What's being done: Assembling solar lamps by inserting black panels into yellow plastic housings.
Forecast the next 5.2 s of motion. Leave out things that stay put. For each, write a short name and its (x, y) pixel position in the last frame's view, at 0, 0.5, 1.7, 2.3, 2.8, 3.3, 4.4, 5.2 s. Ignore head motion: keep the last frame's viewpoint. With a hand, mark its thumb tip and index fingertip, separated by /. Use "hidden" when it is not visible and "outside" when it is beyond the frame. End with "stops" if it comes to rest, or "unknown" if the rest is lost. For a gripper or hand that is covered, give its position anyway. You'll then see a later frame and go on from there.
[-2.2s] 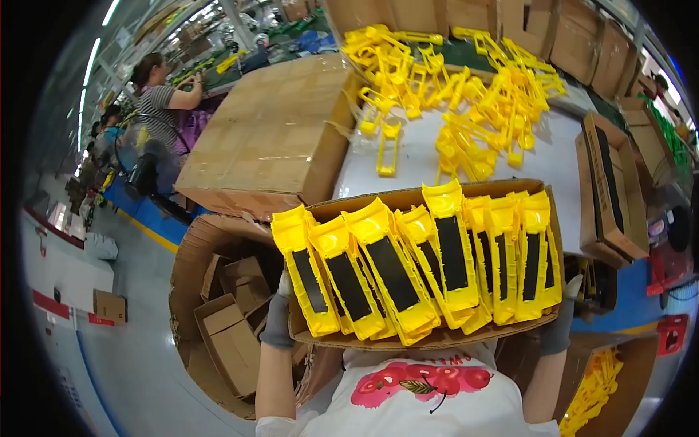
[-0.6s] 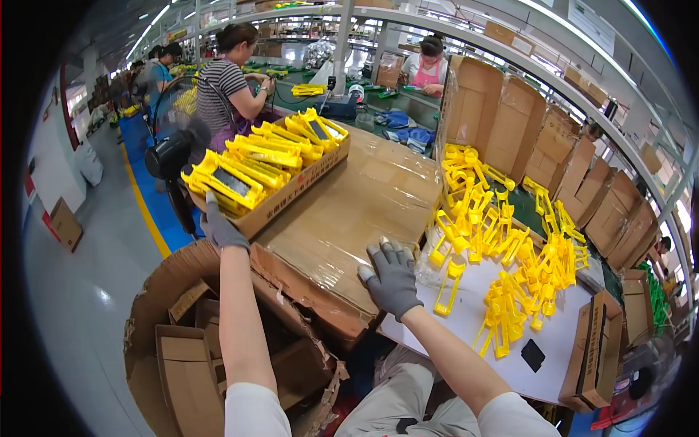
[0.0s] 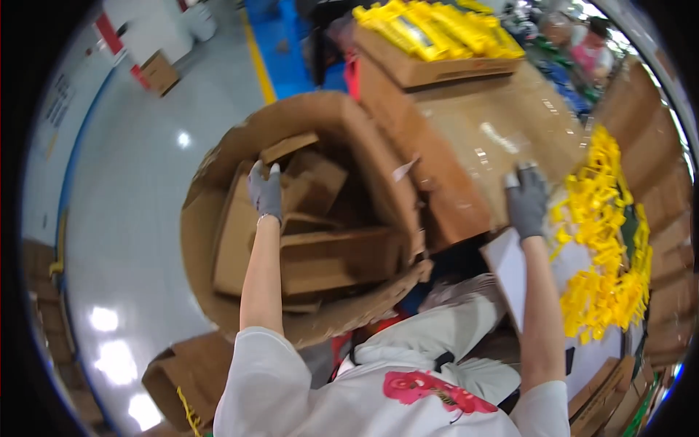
shallow open cardboard tray: (242, 235) (246, 234) (435, 263) (456, 368) stops
pile of yellow plastic housings: (603, 246) (603, 246) (603, 246) (603, 246) (606, 277) (585, 243) (596, 272) (605, 288)
yellow plastic housing: hidden hidden hidden hidden hidden hidden (569, 313) (587, 300)
left hand: (271, 169)/(256, 164) (286, 261)/(271, 264) (205, 171)/(200, 155) (522, 286)/(518, 267) (548, 322)/(574, 304) (554, 274)/(572, 249) (580, 306)/(594, 290) (567, 242)/(576, 223)
right hand: (506, 177)/(517, 165) (505, 178)/(515, 163) (596, 306)/(596, 269) (511, 428)/(510, 421) (622, 323)/(630, 328) (592, 287)/(605, 275) (556, 340)/(574, 318) (573, 334)/(580, 327)

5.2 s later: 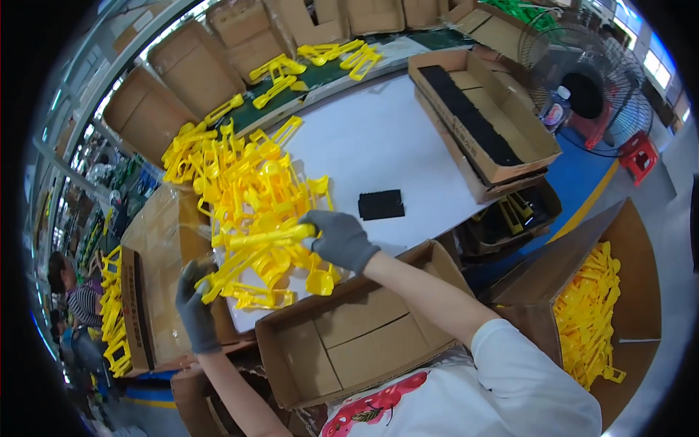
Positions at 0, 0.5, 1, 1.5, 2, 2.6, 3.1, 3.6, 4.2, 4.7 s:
stack of black panels: hidden hidden (498, 136) (498, 136) (511, 150) (508, 152) (499, 155) (498, 158) (520, 158) (505, 167)
yellow plastic housing: (262, 235) (261, 207) hidden hidden hidden hidden hidden hidden hidden hidden
left hand: (203, 284)/(195, 263) (215, 280)/(206, 268) (281, 256)/(282, 245) (270, 207)/(249, 187) (501, 169)/(485, 153) (497, 173)/(492, 147) (486, 152)/(485, 145) (484, 149)/(482, 144) (487, 151)/(485, 146) (436, 121)/(436, 113)
right hand: (306, 240)/(304, 225) (313, 227)/(316, 221) (445, 176)/(442, 154) (510, 164)/(508, 156) (495, 137)/(507, 147) (514, 169)/(505, 146) (513, 168)/(501, 156) (514, 172)/(505, 156) (535, 166)/(516, 144) (517, 189)/(503, 152)

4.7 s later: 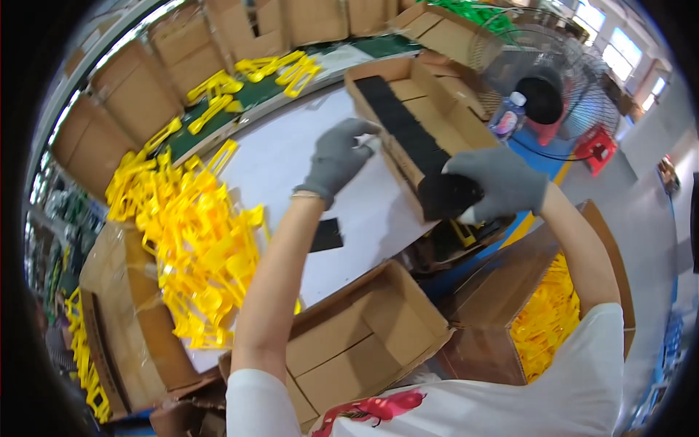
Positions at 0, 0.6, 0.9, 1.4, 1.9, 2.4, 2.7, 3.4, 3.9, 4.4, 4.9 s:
shallow open cardboard tray: (344, 350) (344, 350) (344, 350) (312, 362) (299, 372) stops
stack of black panels: (448, 194) (326, 242) stops
yellow plastic housing: hidden hidden hidden (281, 282) (281, 282) (275, 259) (246, 300) (306, 342) (310, 339) (309, 349) (312, 347)
black rectangular panel: hidden hidden hidden hidden hidden (333, 271) (340, 260) (317, 341) (319, 357) (325, 353) (324, 360)
left hand: (372, 144)/(371, 136) (330, 268)/(311, 223) (321, 259)/(298, 215) (345, 411)/(334, 378) (279, 320)/(266, 304) (268, 287)/(260, 282) (246, 330)/(239, 316) (291, 361)/(299, 350) (297, 364)/(308, 348) (306, 367)/(307, 357) (300, 371)/(311, 354)
right hand: (462, 217)/(446, 176) (342, 259)/(328, 222) (358, 252)/(358, 215) (385, 314)/(393, 306) (352, 258)/(351, 253) (332, 275)/(329, 261) (331, 257)/(328, 250) (331, 331)/(329, 324) (331, 338)/(329, 340) (337, 342)/(334, 339) (337, 342)/(334, 344)

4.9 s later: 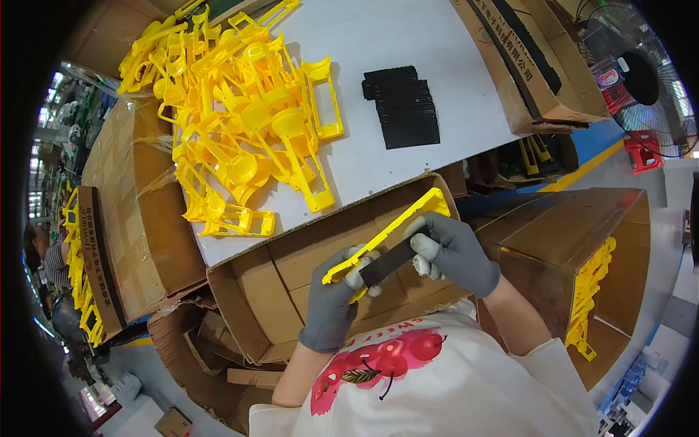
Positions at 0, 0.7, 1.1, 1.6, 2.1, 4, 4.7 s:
yellow plastic housing: (384, 240) (385, 249) (385, 253) (382, 255) (379, 244) (421, 236) (421, 236)
black rectangular panel: (391, 260) (395, 267) (394, 269) (391, 263) (396, 252) (423, 242) (423, 242)
left hand: (361, 271)/(371, 249) (365, 285)/(372, 257) (365, 286)/(372, 260) (368, 279)/(370, 265) (348, 268)/(355, 250) (399, 221)/(379, 213) (294, 129)/(270, 125)
right hand: (416, 238)/(407, 240) (418, 245)/(410, 245) (418, 245)/(410, 247) (415, 250)/(410, 246) (423, 239)/(415, 238) (409, 147)/(407, 128) (419, 143)/(422, 131)

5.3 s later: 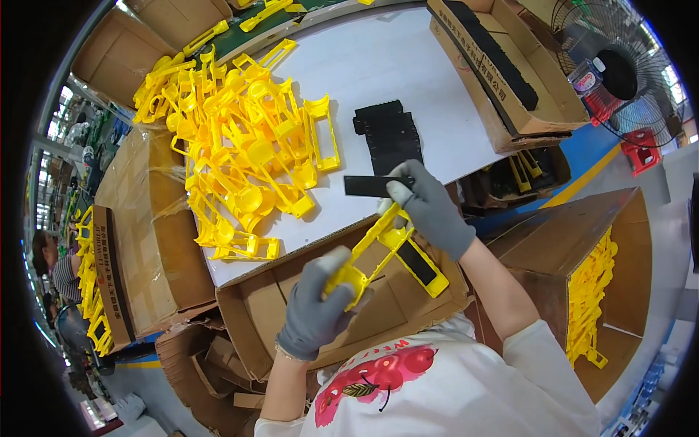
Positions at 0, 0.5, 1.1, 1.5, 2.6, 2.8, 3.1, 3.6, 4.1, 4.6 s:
yellow plastic housing: (368, 253) (372, 255) (382, 265) (376, 272) (388, 269) stops
black rectangular panel: (377, 187) (443, 199) (392, 264) (385, 272) (392, 272) stops
yellow plastic housing: (321, 134) (321, 134) (321, 134) (321, 134) (321, 134) (317, 135) (326, 130) (342, 232) (375, 263) (362, 294)
black rectangular panel: hidden hidden hidden hidden (401, 164) (393, 163) (403, 152) (395, 245) (385, 261) (372, 292)
left hand: (366, 294)/(343, 278) (343, 273)/(350, 258) (356, 278)/(365, 268) (354, 281)/(358, 272) (334, 177)/(329, 160) (308, 112)/(315, 78) (314, 106)/(317, 83) (309, 246)/(312, 229) (352, 278)/(359, 264) (347, 298)/(349, 288)
right hand: (391, 183)/(393, 178) (454, 210)/(451, 201) (410, 258)/(412, 253) (412, 259)/(432, 220) (396, 176)/(395, 159) (389, 171)/(384, 154) (399, 163)/(403, 152) (421, 237)/(415, 230) (397, 262)/(403, 250) (393, 292)/(402, 277)

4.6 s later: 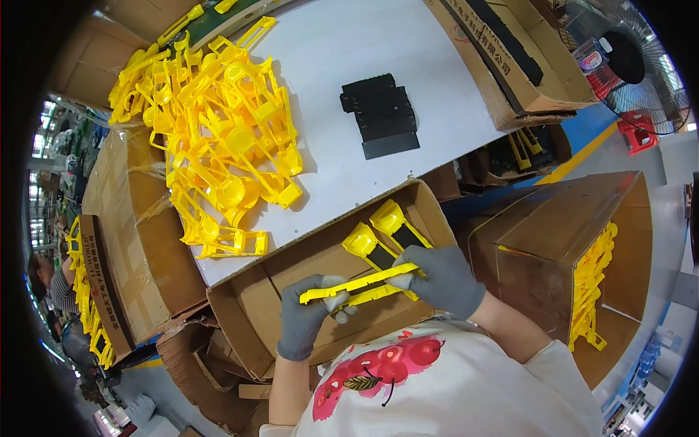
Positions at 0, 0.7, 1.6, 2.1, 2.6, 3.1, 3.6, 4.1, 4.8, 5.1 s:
yellow plastic housing: (358, 287) (354, 274) stops
yellow plastic housing: (263, 167) (263, 167) (280, 204) (358, 253) (356, 275) (311, 307) (333, 289) stops
black rectangular panel: hidden (388, 135) (388, 184) (367, 254) (364, 275) (317, 305) (335, 294) stops
yellow plastic housing: hidden hidden hidden hidden hidden hidden hidden (221, 192) (347, 246) (352, 245)
black rectangular panel: hidden hidden hidden hidden hidden hidden (390, 136) (400, 154) (359, 247) (364, 249)
left hand: (343, 293)/(343, 281) (310, 244)/(293, 249) (242, 233)/(245, 222) (327, 277)/(332, 256) (336, 292)/(339, 277) (294, 316)/(295, 304) (274, 243)/(254, 254) (213, 214)/(202, 209) (325, 272)/(328, 249) (339, 273)/(336, 252)
right hand: (391, 284)/(400, 267) (406, 151)/(406, 133) (412, 184)/(416, 174) (390, 247)/(394, 235) (387, 266)/(396, 228) (389, 229)/(386, 205) (405, 153)/(412, 138) (415, 161)/(420, 156) (380, 239)/(385, 226) (384, 243)/(401, 220)

